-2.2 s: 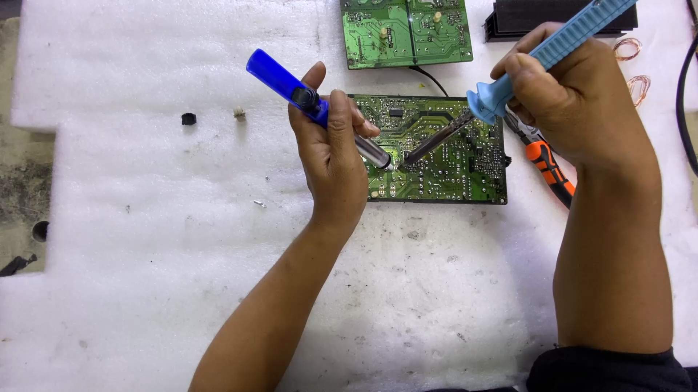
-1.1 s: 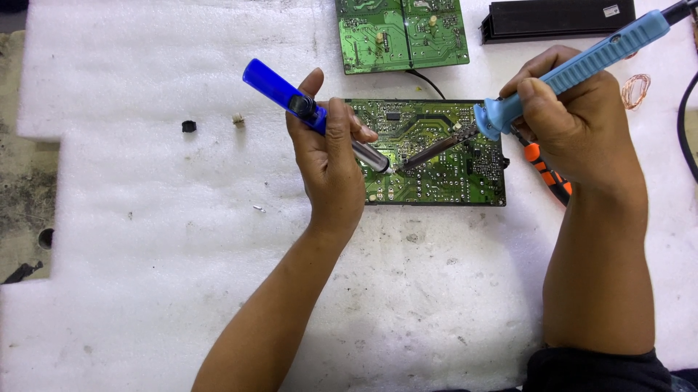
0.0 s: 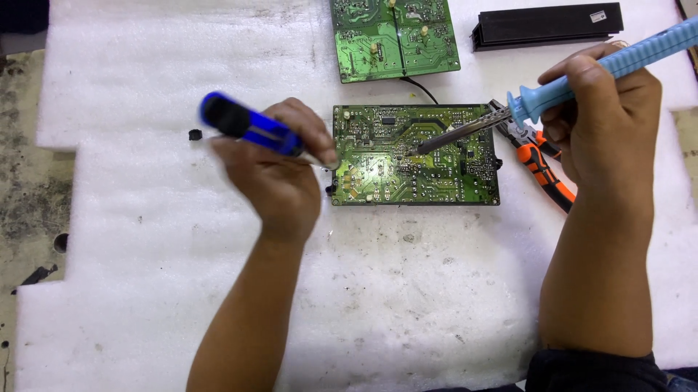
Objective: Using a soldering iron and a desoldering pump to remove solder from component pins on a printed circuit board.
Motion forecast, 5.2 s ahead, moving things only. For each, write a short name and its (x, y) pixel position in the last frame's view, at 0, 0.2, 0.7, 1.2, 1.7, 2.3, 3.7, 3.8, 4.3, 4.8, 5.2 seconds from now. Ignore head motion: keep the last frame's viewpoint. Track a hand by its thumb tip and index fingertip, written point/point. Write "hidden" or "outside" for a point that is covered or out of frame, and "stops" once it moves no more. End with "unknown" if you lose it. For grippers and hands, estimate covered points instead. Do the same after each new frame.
blue desoldering pump: (273, 135) (206, 134) (218, 112) (265, 118) (283, 119) (303, 112) (323, 125) (322, 125) (323, 125) (323, 124) (331, 128)
light blue soldering iron: (552, 95) (536, 100) (530, 102) (518, 106) (516, 106) (509, 104) (515, 115) (516, 115) (516, 116) (516, 116) (516, 107)
left hand: (224, 139)/(313, 146) (113, 119)/(241, 165) (195, 87)/(193, 36) (248, 96)/(256, 64) (304, 105)/(282, 72) (324, 106)/(308, 70) (344, 120)/(325, 84) (344, 119)/(324, 84) (345, 119)/(325, 85) (345, 119)/(326, 85) (354, 124)/(335, 87)
right hand: (575, 65)/(551, 86) (548, 77)/(527, 99) (545, 76)/(521, 98) (527, 80)/(509, 104) (523, 81)/(506, 106) (509, 83)/(497, 97) (517, 108)/(502, 107) (517, 108)/(501, 107) (519, 110)/(503, 108) (520, 111)/(503, 109) (521, 92)/(506, 101)

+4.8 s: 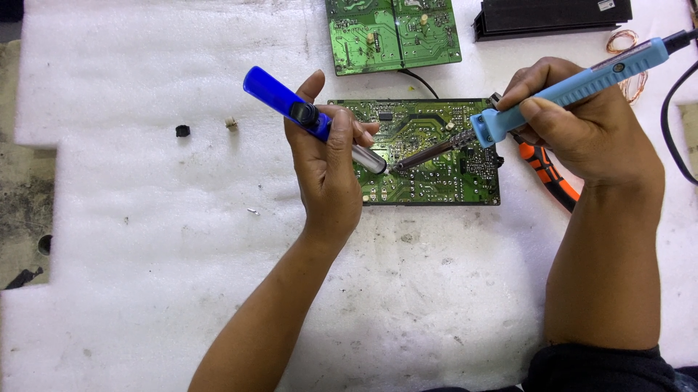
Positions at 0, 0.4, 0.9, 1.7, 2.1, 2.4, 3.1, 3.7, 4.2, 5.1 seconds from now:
blue desoldering pump: (316, 122) (326, 126) (297, 125) (219, 109) (222, 96) (294, 109) (307, 113) (297, 108) (311, 120) (318, 121)
light blue soldering iron: (520, 112) (520, 102) (559, 93) (541, 107) (537, 107) (530, 111) (526, 121) (526, 137) (525, 127) (529, 132)
left hand: (340, 117)/(320, 79) (350, 121)/(329, 81) (317, 132)/(344, 126) (194, 84)/(209, 37) (245, 92)/(216, 41) (312, 100)/(305, 65) (328, 110)/(323, 74) (323, 105)/(297, 62) (336, 117)/(313, 78) (343, 118)/(318, 76)
right hand: (525, 106)/(507, 104) (526, 85)/(510, 96) (582, 63)/(552, 84) (554, 78)/(522, 102) (549, 77)/(520, 103) (544, 81)/(515, 107) (515, 93)/(511, 111) (502, 110)/(514, 125) (511, 96)/(523, 126) (511, 117)/(515, 120)

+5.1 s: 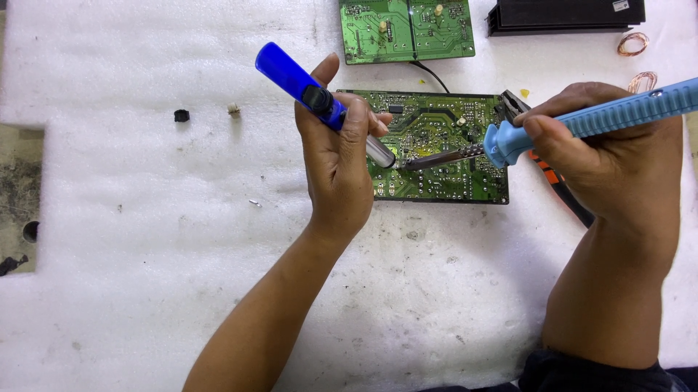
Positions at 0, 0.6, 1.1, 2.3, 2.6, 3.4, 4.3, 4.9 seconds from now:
blue desoldering pump: (329, 110) (368, 123) (258, 107) (255, 92) (260, 95) (326, 107) (328, 110) (332, 112)
light blue soldering iron: (545, 131) (624, 113) (551, 119) (545, 127) (544, 128) (528, 117) (525, 128) (527, 127)
left hand: (357, 109)/(331, 62) (398, 135)/(388, 82) (234, 72)/(305, 93) (241, 65)/(271, 37) (250, 67)/(276, 39) (357, 114)/(348, 71) (355, 113)/(341, 70) (360, 116)/(345, 70)
right hand: (527, 114)/(530, 118) (654, 86)/(623, 104) (559, 91)/(539, 105) (553, 95)/(535, 109) (550, 97)/(534, 110) (505, 109)/(510, 110) (506, 127)/(492, 121) (503, 128)/(492, 120)

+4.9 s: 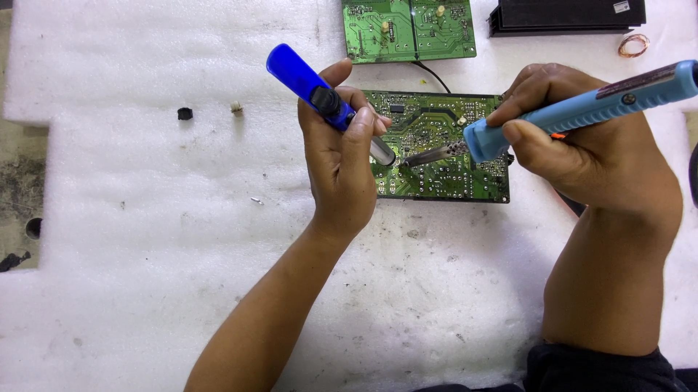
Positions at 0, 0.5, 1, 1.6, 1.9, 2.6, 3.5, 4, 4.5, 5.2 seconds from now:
blue desoldering pump: (335, 110) (338, 110) (341, 111) (378, 125) (267, 116) (267, 98) (281, 101) (320, 94) (325, 96) (340, 108)
light blue soldering iron: (528, 126) (534, 132) (541, 136) (617, 99) (566, 103) (544, 112) (542, 115) (536, 130) (537, 136) (544, 144)
left hand: (362, 115)/(347, 69) (366, 114)/(350, 71) (368, 116)/(354, 72) (412, 136)/(411, 99) (220, 81)/(306, 144) (262, 84)/(277, 52) (287, 89)/(297, 58) (351, 103)/(340, 64) (350, 101)/(340, 58) (363, 113)/(355, 71)
right hand: (504, 127)/(493, 119) (510, 136)/(495, 126) (520, 140)/(501, 133) (652, 76)/(619, 83) (580, 74)/(552, 95) (550, 83)/(528, 104) (550, 91)/(528, 106) (512, 121)/(517, 122) (518, 131)/(508, 125) (524, 151)/(504, 135)

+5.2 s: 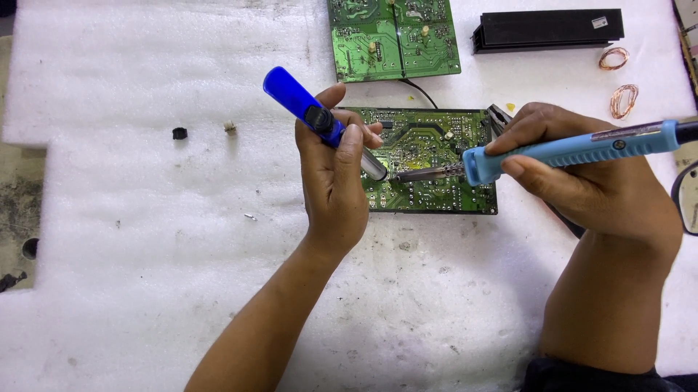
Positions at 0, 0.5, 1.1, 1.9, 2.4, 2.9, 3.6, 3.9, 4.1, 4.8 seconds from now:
blue desoldering pump: (328, 127) (331, 128) (399, 158) (253, 125) (288, 124) (299, 124) (302, 122) (302, 122) (302, 121) (293, 117)
light blue soldering iron: (526, 158) (529, 167) (597, 109) (531, 131) (520, 133) (515, 133) (510, 147) (511, 149) (511, 147) (512, 142)
left hand: (350, 132)/(342, 92) (354, 132)/(346, 93) (418, 174)/(407, 127) (249, 121)/(259, 83) (302, 120)/(305, 93) (321, 124)/(319, 92) (326, 124)/(322, 93) (327, 124)/(320, 93) (327, 124)/(320, 94) (312, 115)/(306, 85)
right hand: (507, 165)/(488, 150) (510, 179)/(492, 158) (612, 90)/(585, 96) (533, 112)/(514, 121) (521, 114)/(503, 121) (514, 115)/(497, 122) (503, 152)/(487, 137) (504, 156)/(485, 141) (505, 156)/(486, 142) (499, 144)/(489, 131)

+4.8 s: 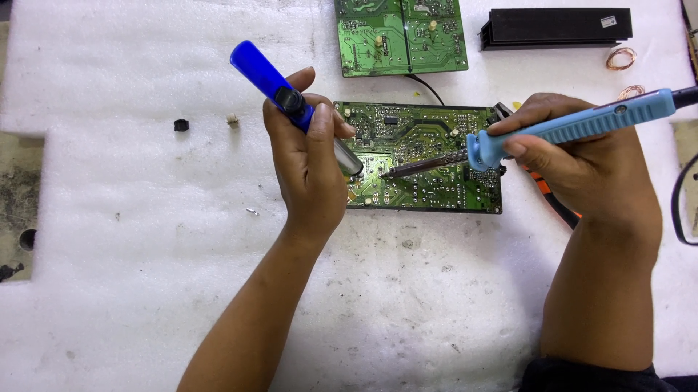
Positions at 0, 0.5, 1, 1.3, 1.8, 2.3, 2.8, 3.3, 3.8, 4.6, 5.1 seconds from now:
light blue soldering iron: (520, 140) (521, 150) (521, 129) (529, 110) (517, 113) (516, 113) (513, 114) (513, 113) (516, 113) (516, 121) (512, 116)
left hand: (319, 109)/(313, 78) (322, 109)/(313, 72) (330, 112)/(317, 74) (334, 114)/(318, 75) (331, 114)/(318, 76) (331, 113)/(318, 76) (332, 114)/(319, 75) (332, 112)/(321, 76) (333, 116)/(321, 76) (335, 114)/(321, 76) (323, 110)/(310, 72)
right hand: (506, 143)/(496, 129) (509, 159)/(494, 142) (516, 121)/(497, 118) (535, 83)/(510, 104) (522, 88)/(499, 110) (522, 87)/(499, 110) (521, 88)/(499, 110) (519, 86)/(497, 109) (522, 87)/(499, 109) (515, 104)/(497, 116) (509, 100)/(494, 111)

